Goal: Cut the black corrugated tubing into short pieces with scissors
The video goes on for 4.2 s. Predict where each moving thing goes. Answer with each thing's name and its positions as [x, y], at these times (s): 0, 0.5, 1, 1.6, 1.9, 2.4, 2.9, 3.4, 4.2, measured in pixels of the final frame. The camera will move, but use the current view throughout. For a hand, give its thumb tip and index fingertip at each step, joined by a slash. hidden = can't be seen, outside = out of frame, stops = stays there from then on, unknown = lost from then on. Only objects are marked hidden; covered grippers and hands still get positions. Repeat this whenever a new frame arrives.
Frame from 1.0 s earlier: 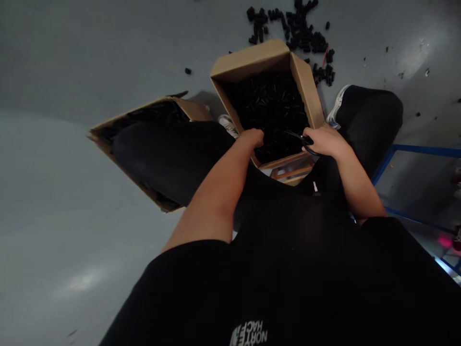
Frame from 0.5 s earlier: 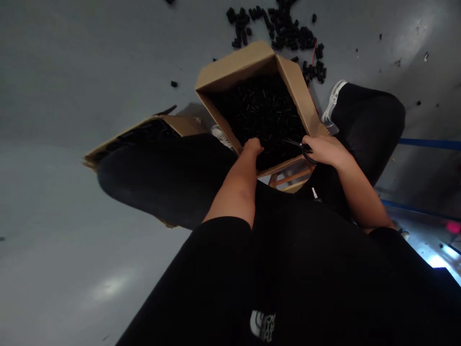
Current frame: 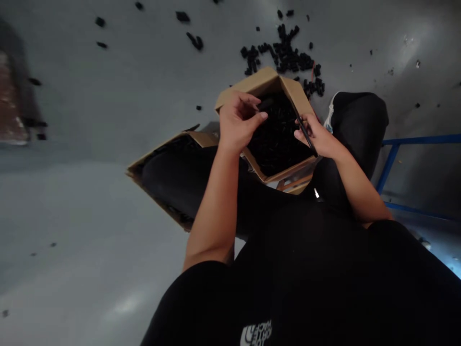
black scissors: [304, 131] [288, 143] [283, 137] [285, 141] [285, 141] [301, 124] [292, 139] [295, 147] [292, 182]
black corrugated tubing piece: [265, 104] [269, 123] [268, 123] [270, 127] [274, 130] hidden hidden hidden hidden
black corrugated tubing piece: hidden hidden hidden hidden hidden hidden hidden [190, 199] [275, 171]
left hand: [270, 116]/[257, 105] [269, 129]/[261, 126] [271, 127]/[262, 127] [267, 131]/[262, 135] [268, 129]/[264, 141] [281, 146]/[279, 134] [193, 197]/[189, 196] [199, 193]/[195, 194] [276, 176]/[270, 174]
right hand: [290, 133]/[292, 124] [279, 151]/[278, 138] [272, 146]/[279, 140] [272, 149]/[282, 141] [274, 153]/[284, 144] [288, 133]/[295, 124] [286, 157]/[291, 136] [288, 166]/[294, 144] [283, 194]/[283, 175]

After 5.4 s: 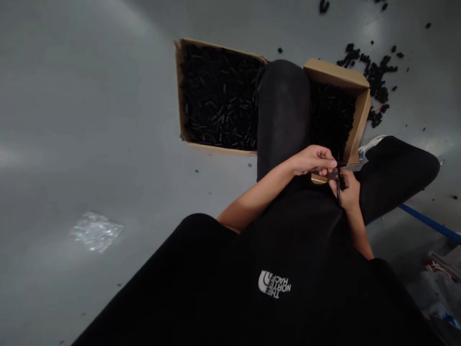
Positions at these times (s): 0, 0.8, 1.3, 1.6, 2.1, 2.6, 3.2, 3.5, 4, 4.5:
black scissors: [339, 178] [346, 175] [334, 169] [332, 169] [328, 169] [328, 169] [339, 167] [332, 165] [335, 165] [337, 167]
black corrugated tubing piece: hidden hidden hidden hidden hidden [257, 80] [338, 138] [331, 144] [336, 140] [336, 138]
left hand: [343, 166]/[330, 166] [348, 167]/[337, 164] [229, 119]/[239, 130] [253, 115]/[255, 117] [255, 98]/[257, 98] [257, 83]/[256, 76] [341, 151]/[338, 133] [335, 157]/[333, 141] [336, 148]/[328, 139] [336, 139]/[327, 136]
right hand: [327, 181]/[334, 172] [336, 174]/[343, 166] [326, 171]/[331, 165] [324, 171]/[329, 166] [321, 172]/[325, 166] [319, 172]/[323, 165] [330, 169]/[331, 160] [325, 171]/[328, 161] [328, 168]/[329, 161] [333, 168]/[327, 161]

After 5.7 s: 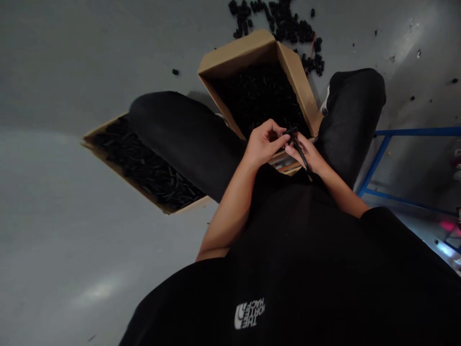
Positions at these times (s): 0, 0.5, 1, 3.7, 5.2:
black scissors: [299, 150] [293, 148] [289, 147] [288, 134] hidden
black corrugated tubing piece: [290, 133] [286, 133] [274, 140] hidden hidden
left hand: [292, 137]/[280, 136] [286, 135]/[272, 136] [275, 133]/[266, 137] [226, 185]/[236, 170] [142, 152]/[145, 148]
right hand: [281, 148]/[283, 142] [280, 151]/[280, 143] [280, 153]/[281, 146] [285, 146]/[284, 129] [273, 142]/[281, 130]

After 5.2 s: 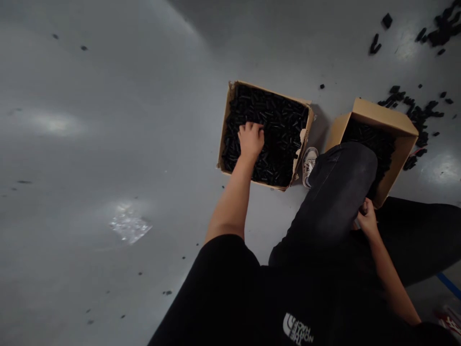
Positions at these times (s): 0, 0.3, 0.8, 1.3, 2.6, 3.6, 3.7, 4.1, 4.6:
black scissors: hidden hidden hidden [372, 213] [378, 220] [367, 227] [367, 229] [371, 230] [364, 226]
black corrugated tubing piece: hidden hidden [254, 105] [316, 166] hidden [366, 205] [368, 208] [373, 212] [372, 219]
left hand: [262, 132]/[263, 127] [259, 110]/[253, 102] [259, 108]/[257, 107] [324, 171]/[310, 165] [370, 228]/[357, 214] [370, 213]/[364, 204] [369, 215]/[362, 207] [369, 217]/[365, 212] [373, 224]/[363, 215]
right hand: [352, 206]/[359, 199] [351, 207]/[358, 200] [349, 205]/[357, 197] [366, 216]/[374, 205] [369, 227]/[372, 211] [363, 237]/[363, 214] [363, 238]/[363, 215] [364, 237]/[365, 217] [359, 233]/[360, 219]

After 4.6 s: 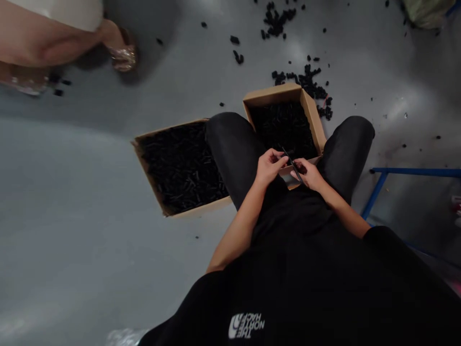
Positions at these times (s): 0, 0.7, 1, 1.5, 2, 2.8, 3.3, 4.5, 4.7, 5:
black scissors: [294, 166] [293, 168] [292, 166] [292, 168] [306, 156] [302, 156] [301, 159] [298, 176] stops
black corrugated tubing piece: hidden hidden hidden hidden hidden hidden [182, 170] [290, 163] [288, 162] [287, 166]
left hand: [289, 157]/[280, 157] [289, 154]/[278, 161] [288, 152]/[281, 163] [284, 149]/[280, 164] [287, 147]/[285, 140] [198, 174]/[203, 169] [193, 165]/[187, 166] [292, 165]/[283, 168] [291, 164]/[281, 168] [289, 165]/[281, 171]
right hand: [288, 173]/[292, 165] [287, 175]/[289, 163] [288, 174]/[289, 163] [287, 175]/[288, 163] [296, 162]/[300, 154] [294, 162]/[301, 154] [292, 164]/[299, 156] [291, 184]/[297, 174] stops

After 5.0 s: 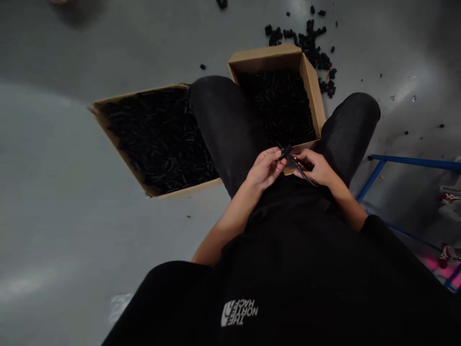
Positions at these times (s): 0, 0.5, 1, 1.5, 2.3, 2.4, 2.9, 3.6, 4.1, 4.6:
black scissors: [297, 165] [298, 168] [295, 162] [306, 155] [313, 145] [312, 145] [300, 160] [294, 155] [297, 156] [309, 144]
black corrugated tubing piece: hidden hidden hidden hidden [303, 107] [302, 108] [293, 133] [289, 140] [287, 143] hidden
left hand: [288, 151]/[278, 157] [288, 154]/[278, 165] [292, 159]/[281, 158] [303, 138]/[304, 139] [304, 103]/[296, 105] [303, 105]/[292, 105] [296, 138]/[282, 135] [288, 142]/[279, 145] [292, 133]/[277, 146] [289, 138]/[278, 118]
right hand: [292, 174]/[296, 163] [292, 176]/[293, 165] [291, 171]/[293, 161] [300, 162]/[300, 152] [307, 151]/[305, 145] [304, 151]/[305, 145] [289, 161]/[293, 151] [282, 163]/[290, 150] [288, 161]/[295, 151] [297, 147]/[305, 141]

